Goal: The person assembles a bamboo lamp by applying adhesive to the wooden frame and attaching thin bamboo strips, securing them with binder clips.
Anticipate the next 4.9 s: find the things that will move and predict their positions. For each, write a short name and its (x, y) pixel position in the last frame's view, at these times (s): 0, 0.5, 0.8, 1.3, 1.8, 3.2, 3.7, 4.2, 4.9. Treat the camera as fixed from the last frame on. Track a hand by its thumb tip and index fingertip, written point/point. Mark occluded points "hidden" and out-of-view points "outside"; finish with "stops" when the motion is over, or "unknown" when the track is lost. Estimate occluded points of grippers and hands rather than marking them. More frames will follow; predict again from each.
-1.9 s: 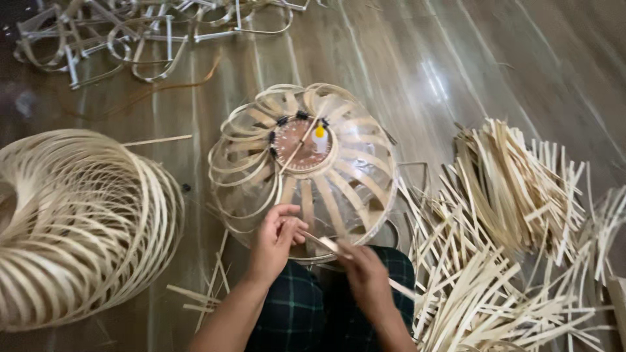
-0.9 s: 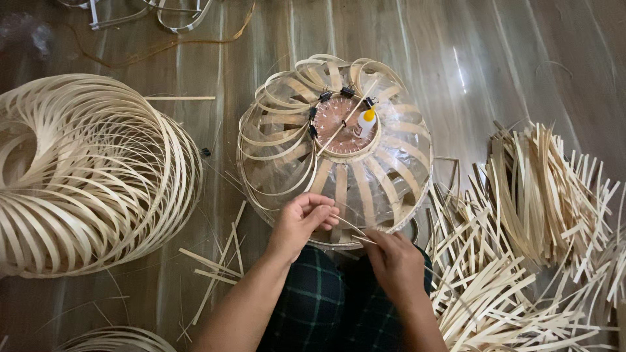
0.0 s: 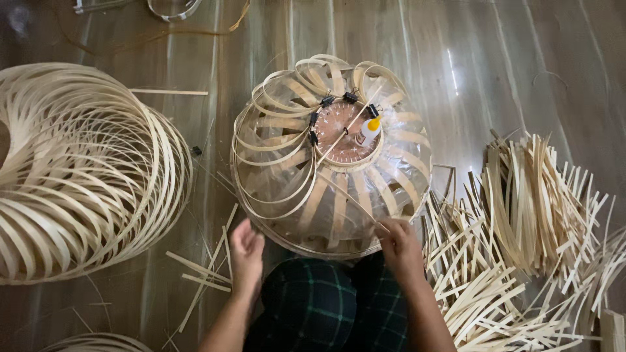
round bamboo lamp frame: (332, 158) (330, 160) (332, 165) (318, 157) stops
thin bamboo strip: (370, 215) (381, 214) (380, 231) (349, 231) (360, 213) (357, 218) stops
thin bamboo strip: hidden hidden hidden hidden hidden (376, 257) (395, 300) (400, 226) (375, 201)
left hand: (261, 233)/(245, 217) (269, 232)/(257, 224) (263, 230)/(242, 215) (330, 220)/(340, 206) (343, 212)/(354, 195) (347, 212)/(350, 196) stops
right hand: (379, 232)/(379, 221) (386, 231)/(387, 219) (387, 246)/(391, 237) (361, 259)/(365, 243) (370, 247)/(375, 228) (362, 256)/(370, 233) (388, 281)/(386, 273) (401, 232)/(403, 220) (375, 204)/(374, 192)

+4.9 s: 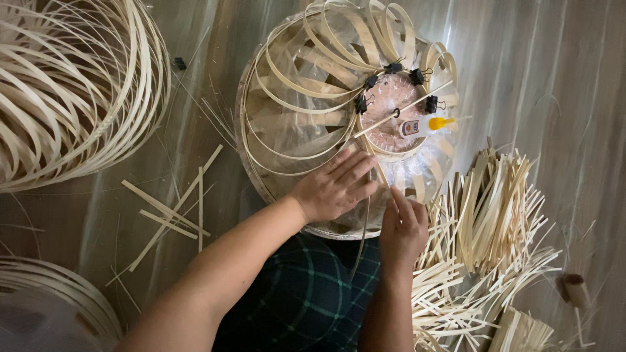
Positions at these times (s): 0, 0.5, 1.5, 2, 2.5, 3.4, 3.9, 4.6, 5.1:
white glue bottle with yellow nozzle: (423, 126) (423, 126) (423, 126) (423, 126) (426, 135) (440, 201) (420, 228) (415, 227) (411, 217)
thin bamboo strip: (368, 213) (367, 213) (369, 227) (369, 229) (370, 229) (370, 228) (368, 235) stops
thin bamboo strip: (393, 198) (393, 196) (393, 197) (393, 199) (400, 215) (401, 222) (400, 226) (398, 222) (396, 215)
left hand: (363, 196)/(374, 181) (362, 195)/(376, 181) (363, 202)/(380, 186) (364, 201)/(382, 187) (360, 196)/(385, 189) (362, 198)/(383, 190) (366, 205)/(378, 193) stops
right hand: (392, 201)/(396, 189) (392, 201)/(396, 186) (395, 206)/(398, 194) (395, 208)/(398, 194) (414, 149)/(456, 129) (421, 205)/(424, 199) (405, 232)/(415, 222) (400, 233)/(412, 221) (399, 227)/(416, 214)

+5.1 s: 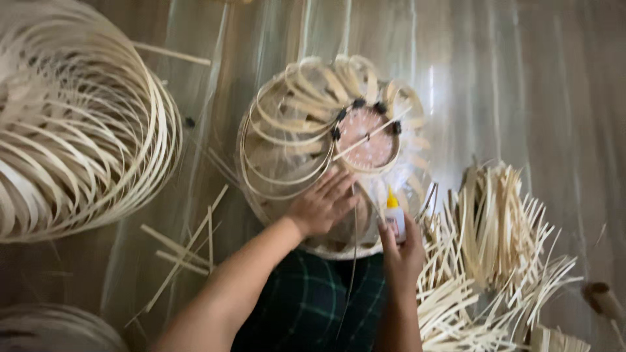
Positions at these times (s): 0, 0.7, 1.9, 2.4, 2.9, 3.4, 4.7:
white glue bottle with yellow nozzle: (394, 216) (360, 194) (366, 197) (365, 197) (385, 159) (368, 121) (368, 121)
thin bamboo strip: (355, 240) (355, 236) (355, 232) (355, 231) (357, 231) (360, 239) (359, 257)
thin bamboo strip: (379, 215) hidden hidden hidden hidden hidden (400, 239)
right hand: (384, 226)/(398, 213) (350, 197)/(369, 181) (358, 200)/(374, 187) (355, 199)/(373, 187) (372, 166)/(386, 157) (366, 142)/(389, 123) (354, 182)/(357, 172)

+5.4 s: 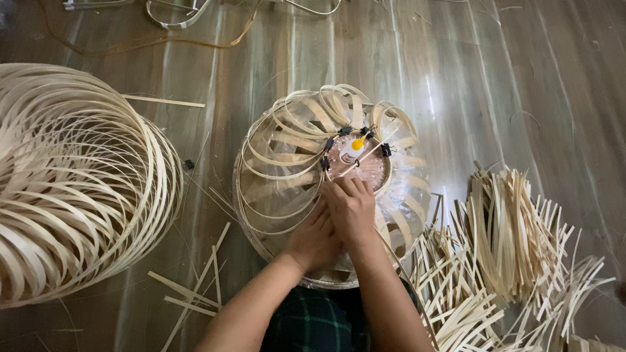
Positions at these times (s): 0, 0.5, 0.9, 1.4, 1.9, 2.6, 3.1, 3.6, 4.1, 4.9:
black binder clip: (385, 150) (385, 150) (387, 145) (394, 143) (396, 143) (400, 150) (337, 178) (332, 176) (340, 173) hidden
thin bamboo strip: (362, 273) (364, 267) (362, 262) (360, 251) (356, 247) (356, 241) (356, 242) (356, 240) stops
thin bamboo strip: (396, 259) (382, 233) (383, 237) (383, 231) (382, 231) (384, 232) hidden hidden hidden (393, 227)
left hand: (344, 242)/(348, 214) (346, 237)/(364, 218) (347, 233)/(359, 218) (347, 232)/(356, 218) (345, 229)/(353, 215) (348, 228)/(354, 213) (344, 229)/(353, 215) (347, 224)/(354, 206) (349, 225)/(360, 208) (344, 227)/(354, 213)
right hand: (325, 191)/(325, 184) (372, 173)/(380, 162) (382, 149)/(395, 146) (400, 144)/(402, 143) (404, 140)/(402, 145) (407, 144)/(405, 147) (341, 175)/(343, 174) (334, 176)/(337, 172) (342, 175)/(343, 168) (369, 148)/(368, 142)

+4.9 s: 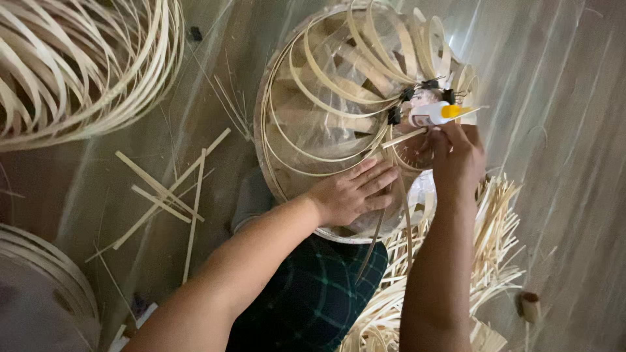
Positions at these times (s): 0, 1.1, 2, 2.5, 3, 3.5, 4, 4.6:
black binder clip: hidden (433, 154) (425, 156) (401, 147) (388, 139) (398, 139) stops
thin bamboo strip: (379, 221) (383, 224) (380, 223) (380, 219) (381, 216) (369, 219) (375, 222) (384, 236)
left hand: (369, 204)/(389, 195) (377, 206)/(395, 194) (374, 205)/(400, 194) (372, 202)/(392, 189) (375, 198)/(399, 184) (373, 201)/(387, 189) (379, 203)/(392, 190) (370, 206)/(398, 199)
right hand: (438, 133)/(441, 125) (409, 146)/(413, 140) (408, 157)/(429, 139) (406, 149)/(415, 149) (390, 140)/(404, 141) (419, 213)/(433, 203) (415, 210)/(431, 201) (358, 303)/(350, 277)

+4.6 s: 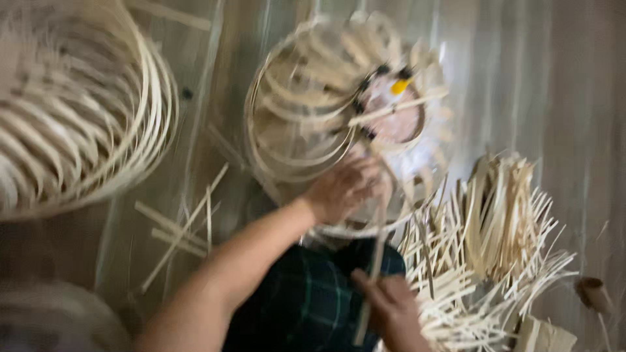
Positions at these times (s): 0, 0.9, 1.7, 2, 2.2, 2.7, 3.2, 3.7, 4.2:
thin bamboo strip: (381, 225) (358, 200) (364, 195) (367, 194) (367, 195) (365, 192) (356, 197) (348, 198) (350, 202)
thin bamboo strip: (416, 215) (416, 215) (416, 215) (416, 215) (416, 215) (416, 215) (416, 215) (388, 211) (365, 205)
left hand: (361, 200)/(383, 185) (274, 171)/(255, 152) (273, 166)/(258, 145) (277, 166)/(256, 144) (277, 165)/(256, 142) (274, 163)/(258, 145) (281, 177)/(265, 157) (286, 177)/(264, 154) (286, 181)/(265, 155)
right hand: (374, 298)/(359, 272) (300, 200)/(287, 188) (290, 192)/(278, 182) (289, 191)/(276, 181) (288, 190)/(276, 182) (286, 193)/(277, 179) (392, 236)/(393, 219) (400, 286)/(391, 266) (309, 214)/(299, 203)

